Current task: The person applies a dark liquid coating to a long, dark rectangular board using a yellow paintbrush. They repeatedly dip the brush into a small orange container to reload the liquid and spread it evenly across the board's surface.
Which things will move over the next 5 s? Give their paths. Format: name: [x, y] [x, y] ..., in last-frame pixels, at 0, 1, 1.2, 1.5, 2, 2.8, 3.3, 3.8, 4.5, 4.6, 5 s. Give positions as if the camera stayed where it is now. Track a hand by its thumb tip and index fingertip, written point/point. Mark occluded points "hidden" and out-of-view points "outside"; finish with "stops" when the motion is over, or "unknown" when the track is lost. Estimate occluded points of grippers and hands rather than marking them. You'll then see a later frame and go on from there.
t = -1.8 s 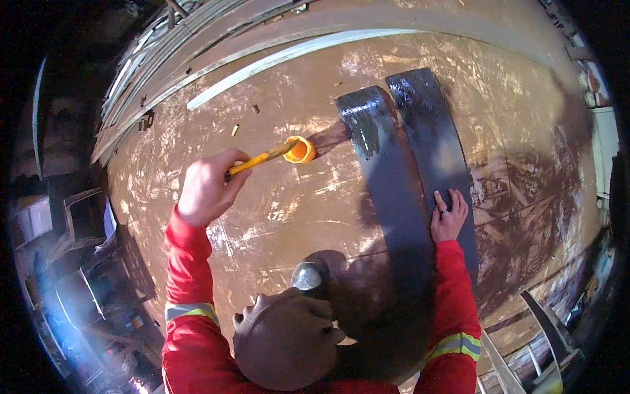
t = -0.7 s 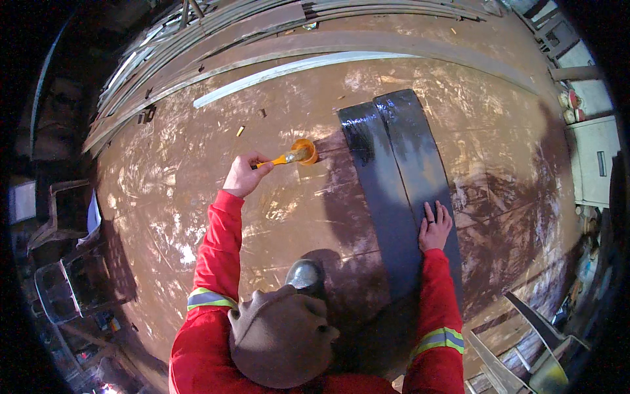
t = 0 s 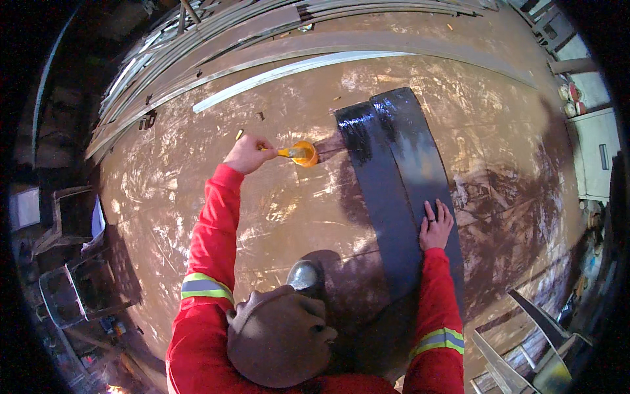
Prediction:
yellow paintbrush: [286, 153] [213, 134] [237, 142] [278, 175] [213, 112] [412, 161] [421, 180] [413, 160] [393, 157] [393, 182] [416, 157]
left hand: [273, 153]/[268, 152] [188, 164]/[193, 164] [210, 166]/[215, 166] [255, 187]/[257, 189] [189, 145]/[193, 148] [401, 172]/[402, 164] [404, 186]/[408, 179] [401, 177]/[404, 169] [384, 176]/[386, 171] [380, 191]/[384, 183] [406, 168]/[406, 161]
right hand: [426, 218]/[427, 202] [427, 218]/[430, 202] [428, 217]/[431, 202] [427, 217]/[430, 202] [425, 216]/[428, 202] [424, 227]/[430, 212] [425, 242]/[429, 226] stops

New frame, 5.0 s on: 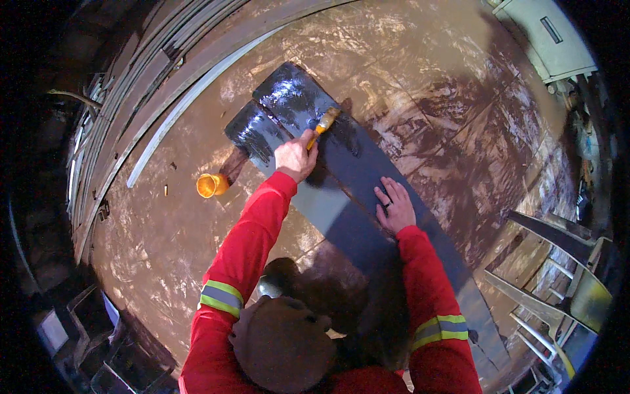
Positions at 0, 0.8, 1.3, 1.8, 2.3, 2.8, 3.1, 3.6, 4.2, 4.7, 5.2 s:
yellow paintbrush: [321, 128] [293, 126] [296, 159] [281, 143] [273, 134] [307, 112] [318, 117] [291, 148] [296, 167] [302, 161] [296, 161]
left hand: [314, 145]/[312, 137] [291, 154]/[289, 147] [293, 178]/[289, 168] [284, 160]/[278, 156] [278, 151]/[271, 146] [301, 124]/[300, 114] [310, 128]/[309, 120] [282, 162]/[283, 153] [288, 185]/[288, 175] [297, 181]/[294, 172] [296, 179]/[290, 171]

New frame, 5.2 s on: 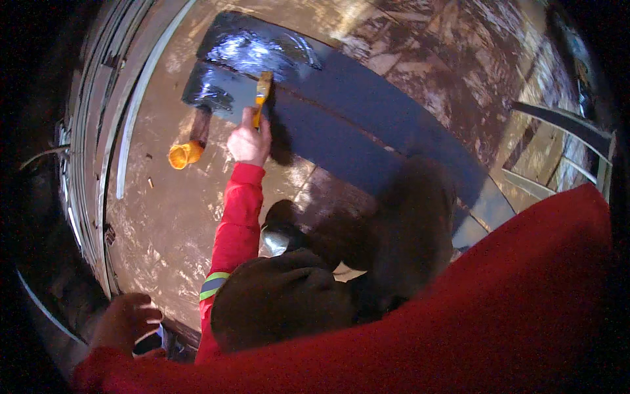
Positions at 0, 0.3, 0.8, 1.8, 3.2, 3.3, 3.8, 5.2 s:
yellow paintbrush: [261, 98] [250, 94] [271, 89] [313, 68] [303, 92] [299, 85] [262, 66] [247, 87]
left hand: [266, 116]/[258, 109] [256, 115]/[248, 107] [270, 112]/[266, 104] [305, 86]/[301, 78] [292, 112]/[289, 104] [293, 107]/[290, 100] [265, 86]/[261, 80] [253, 105]/[248, 103]
right hand: [171, 369]/[148, 351] [220, 357]/[200, 339] [179, 347]/[169, 332] [377, 112]/[370, 91] stops

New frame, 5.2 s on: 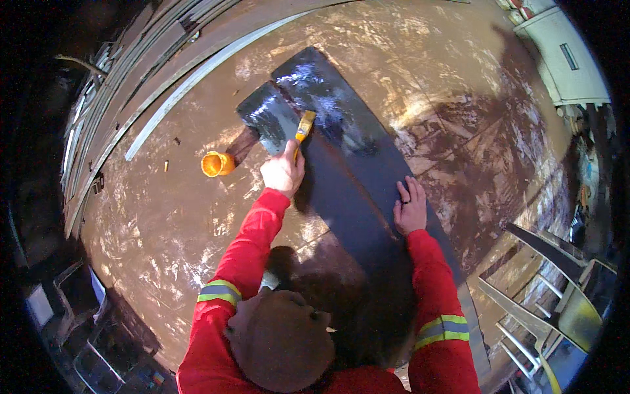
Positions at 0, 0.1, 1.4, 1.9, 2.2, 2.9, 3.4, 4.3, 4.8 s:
yellow paintbrush: [301, 133] [325, 163] [321, 155] [312, 151] [296, 125] [344, 159] [346, 138] [186, 178] [210, 158]
left hand: [299, 152]/[295, 148] [319, 181]/[318, 173] [314, 177]/[313, 168] [308, 171]/[303, 163] [294, 143]/[289, 139] [335, 177]/[332, 169] [335, 156]/[332, 148] [177, 192]/[172, 187] [203, 159]/[199, 157]

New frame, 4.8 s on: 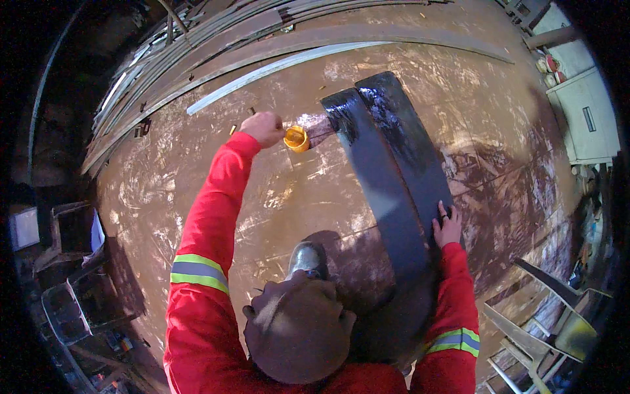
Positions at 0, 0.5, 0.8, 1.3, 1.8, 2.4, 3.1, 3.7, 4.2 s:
yellow paintbrush: [287, 134] [273, 152] [262, 157] [252, 142] [217, 152] [399, 177] [406, 192] [406, 153] [420, 158]
left hand: [282, 132]/[276, 130] [256, 156]/[257, 162] [242, 166]/[245, 172] [229, 155]/[234, 161] [200, 169]/[206, 172] [382, 182]/[387, 176] [393, 204]/[400, 197] [393, 168]/[397, 161] [410, 171]/[414, 165]
right hand: [435, 221]/[440, 201] [435, 226]/[441, 204] [437, 230]/[443, 208] [437, 233]/[444, 211] [437, 233]/[443, 211] [436, 241]/[441, 220] [435, 251]/[441, 225] stops

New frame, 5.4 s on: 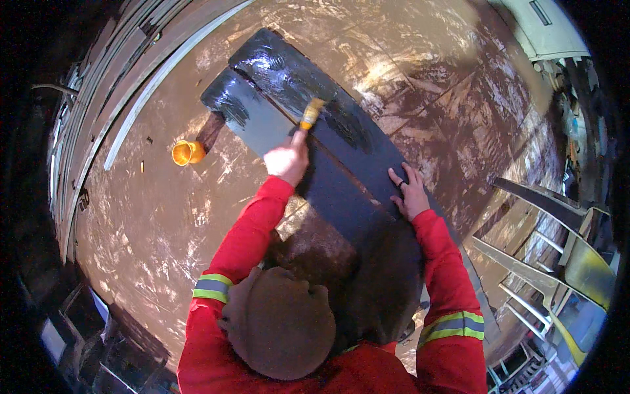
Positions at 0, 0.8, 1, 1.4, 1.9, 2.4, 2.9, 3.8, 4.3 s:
yellow paintbrush: [307, 120] [348, 163] [337, 124] [295, 133] [278, 122] [306, 138] [294, 113] [315, 160] [311, 158]
left hand: [305, 146]/[305, 137] [329, 175]/[337, 163] [331, 146]/[333, 136] [289, 158]/[290, 148] [280, 144]/[275, 137] [303, 163]/[301, 153] [290, 136]/[289, 129] [306, 185]/[307, 173] [304, 179]/[302, 171]

